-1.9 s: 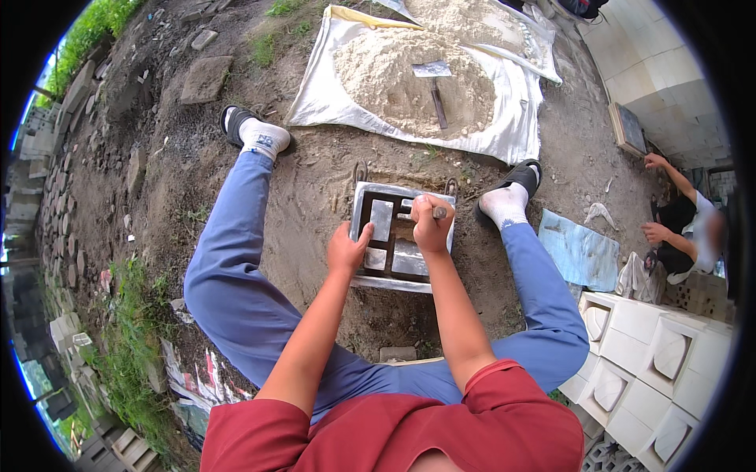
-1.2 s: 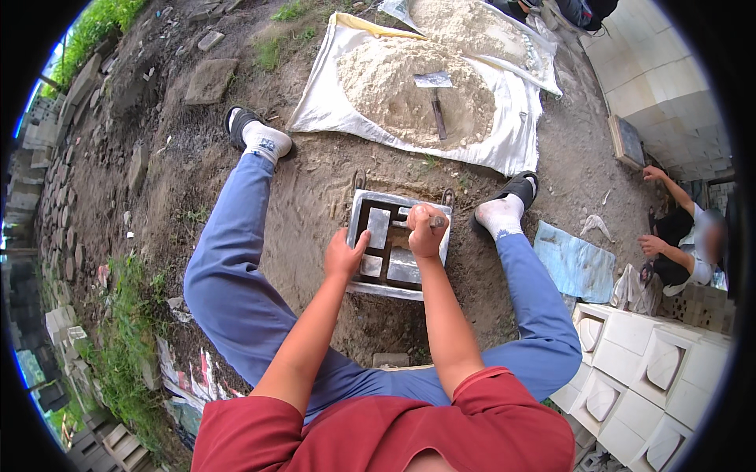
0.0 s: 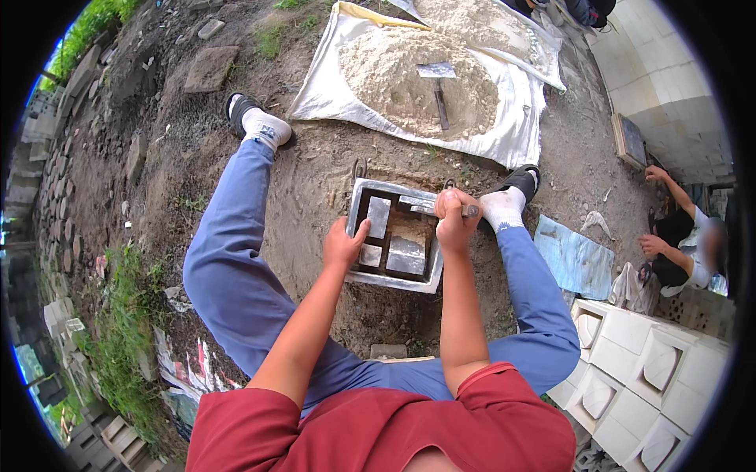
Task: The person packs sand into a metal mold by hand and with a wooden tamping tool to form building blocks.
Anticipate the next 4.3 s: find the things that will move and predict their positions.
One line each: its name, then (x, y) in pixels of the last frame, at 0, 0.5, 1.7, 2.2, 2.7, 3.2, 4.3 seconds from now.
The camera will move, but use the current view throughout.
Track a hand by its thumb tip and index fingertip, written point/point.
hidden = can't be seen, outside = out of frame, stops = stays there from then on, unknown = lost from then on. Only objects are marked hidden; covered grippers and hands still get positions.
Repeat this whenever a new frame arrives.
wooden-handled tamping tool: (442, 209) (445, 217) (422, 202) (418, 213) (417, 210) (433, 214) (416, 206)
right hand: (448, 191)/(451, 215) (448, 198)/(448, 218) (420, 185)/(422, 208) (415, 195)/(415, 214) (409, 191)/(412, 209) (432, 194)/(424, 214) (407, 184)/(407, 206)

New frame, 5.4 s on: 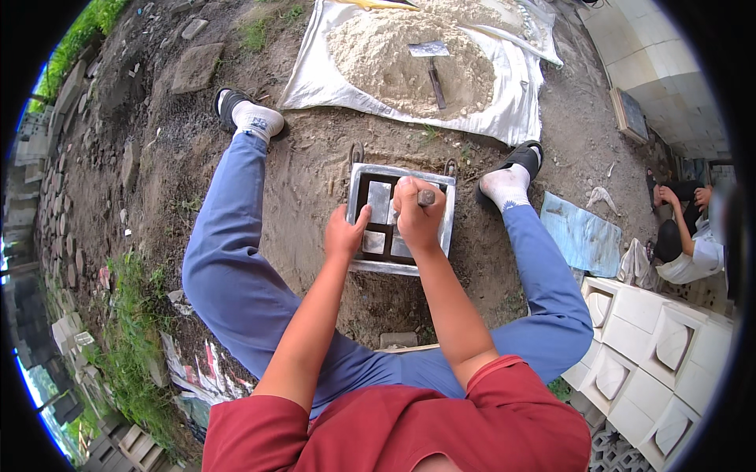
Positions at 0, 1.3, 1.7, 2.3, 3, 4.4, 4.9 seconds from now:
wooden-handled tamping tool: (417, 201) (407, 192) (401, 200) (409, 236) (412, 217) (410, 195) (416, 229)
right hand: (402, 179)/(405, 206) (399, 161)/(402, 191) (380, 185)/(385, 212) (398, 214)/(403, 234) (415, 198)/(418, 224) (393, 176)/(397, 202) (400, 204)/(403, 224)

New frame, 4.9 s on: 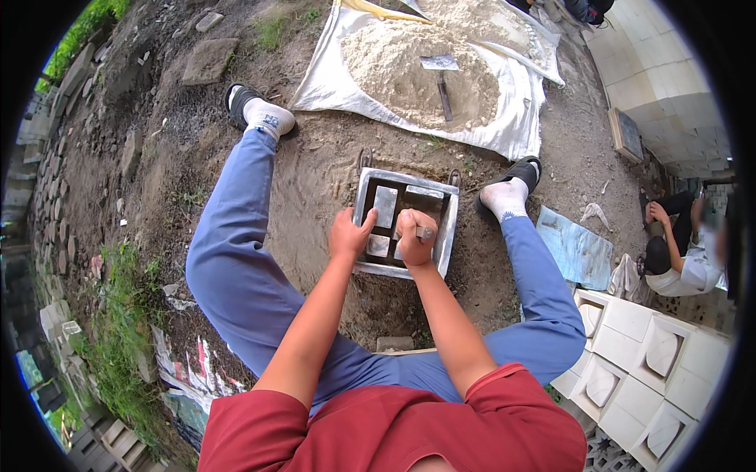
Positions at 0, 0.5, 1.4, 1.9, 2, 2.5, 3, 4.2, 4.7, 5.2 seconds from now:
wooden-handled tamping tool: (416, 234) (411, 229) (412, 220) (406, 220) (405, 207) (403, 205) (416, 204) (417, 202) (413, 214) (408, 211)
right hand: (402, 209)/(403, 229) (402, 207)/(406, 228) (404, 196)/(405, 219) (397, 195)/(399, 212) (395, 191)/(396, 209) (390, 192)/(394, 209) (409, 186)/(410, 209) (408, 178)/(408, 203) (404, 194)/(402, 216) (395, 192)/(398, 213)

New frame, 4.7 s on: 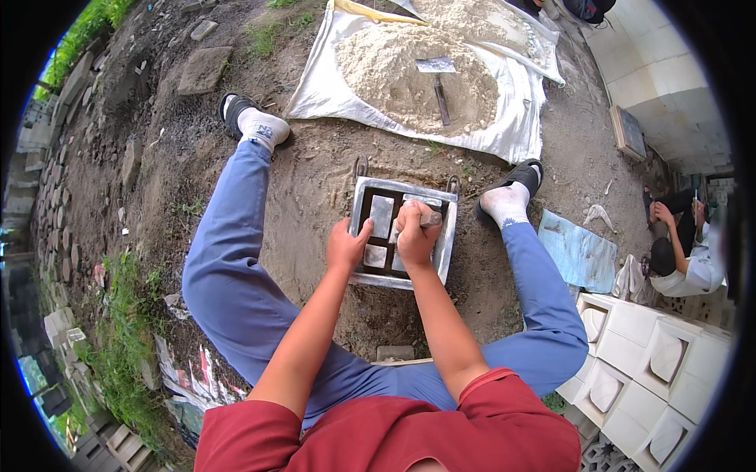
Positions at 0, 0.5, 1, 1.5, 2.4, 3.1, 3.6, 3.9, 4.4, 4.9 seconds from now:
wooden-handled tamping tool: (418, 222) (412, 220) (415, 217) (427, 215) (416, 213) (415, 245) (423, 220) (419, 215) (433, 226) (445, 245)
right hand: (408, 201)/(407, 224) (399, 200)/(402, 221) (403, 197)/(405, 219) (417, 191)/(417, 215) (402, 193)/(403, 217) (402, 221)/(405, 241) (410, 200)/(409, 223) (413, 197)/(410, 219) (437, 203)/(436, 228) (438, 238)/(449, 250)

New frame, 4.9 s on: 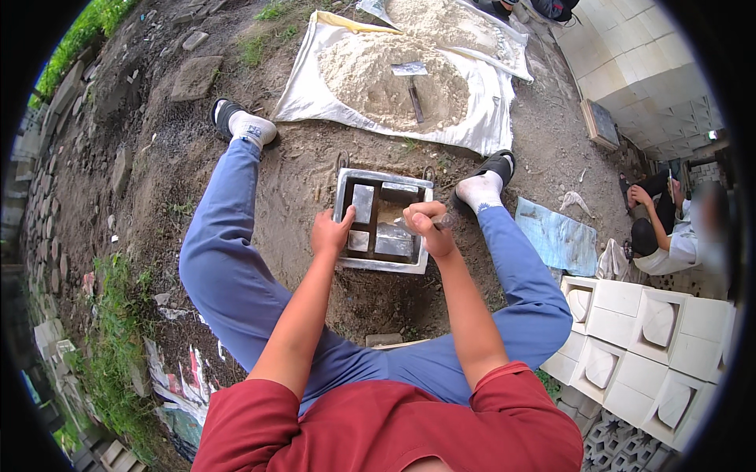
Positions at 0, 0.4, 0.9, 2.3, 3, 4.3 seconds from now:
wooden-handled tamping tool: (421, 223) (418, 253) (407, 239) (420, 249) (427, 232) (421, 196)
right hand: (413, 216)/(425, 229) (407, 257)/(418, 268) (400, 241)/(405, 248) (417, 247)/(415, 257) (428, 226)/(428, 242) (429, 175)/(428, 200)

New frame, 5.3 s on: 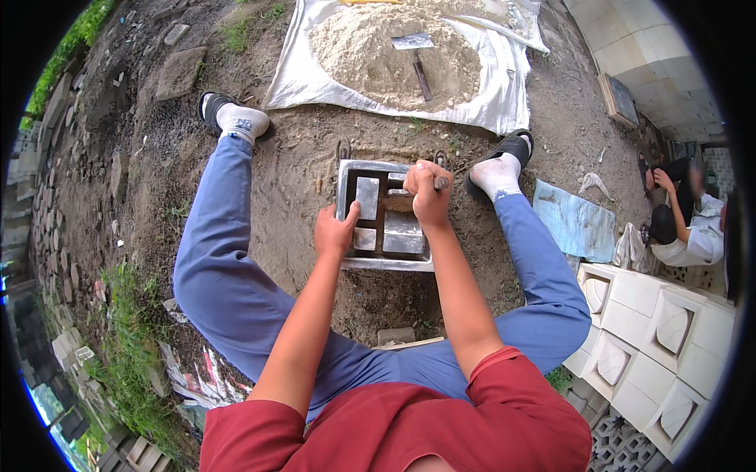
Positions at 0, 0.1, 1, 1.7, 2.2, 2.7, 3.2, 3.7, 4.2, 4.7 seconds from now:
wooden-handled tamping tool: (419, 186) (421, 185) (421, 202) (414, 211) (427, 200) (446, 184) (420, 192) (415, 201) (436, 188) (434, 185)
right hand: (419, 164)/(420, 188) (423, 161)/(424, 187) (419, 178)/(419, 200) (408, 195)/(411, 212) (421, 179)/(421, 199) (445, 157)/(448, 188) (416, 172)/(416, 192) (410, 179)/(413, 202) (427, 161)/(432, 194) (431, 156)/(432, 187)

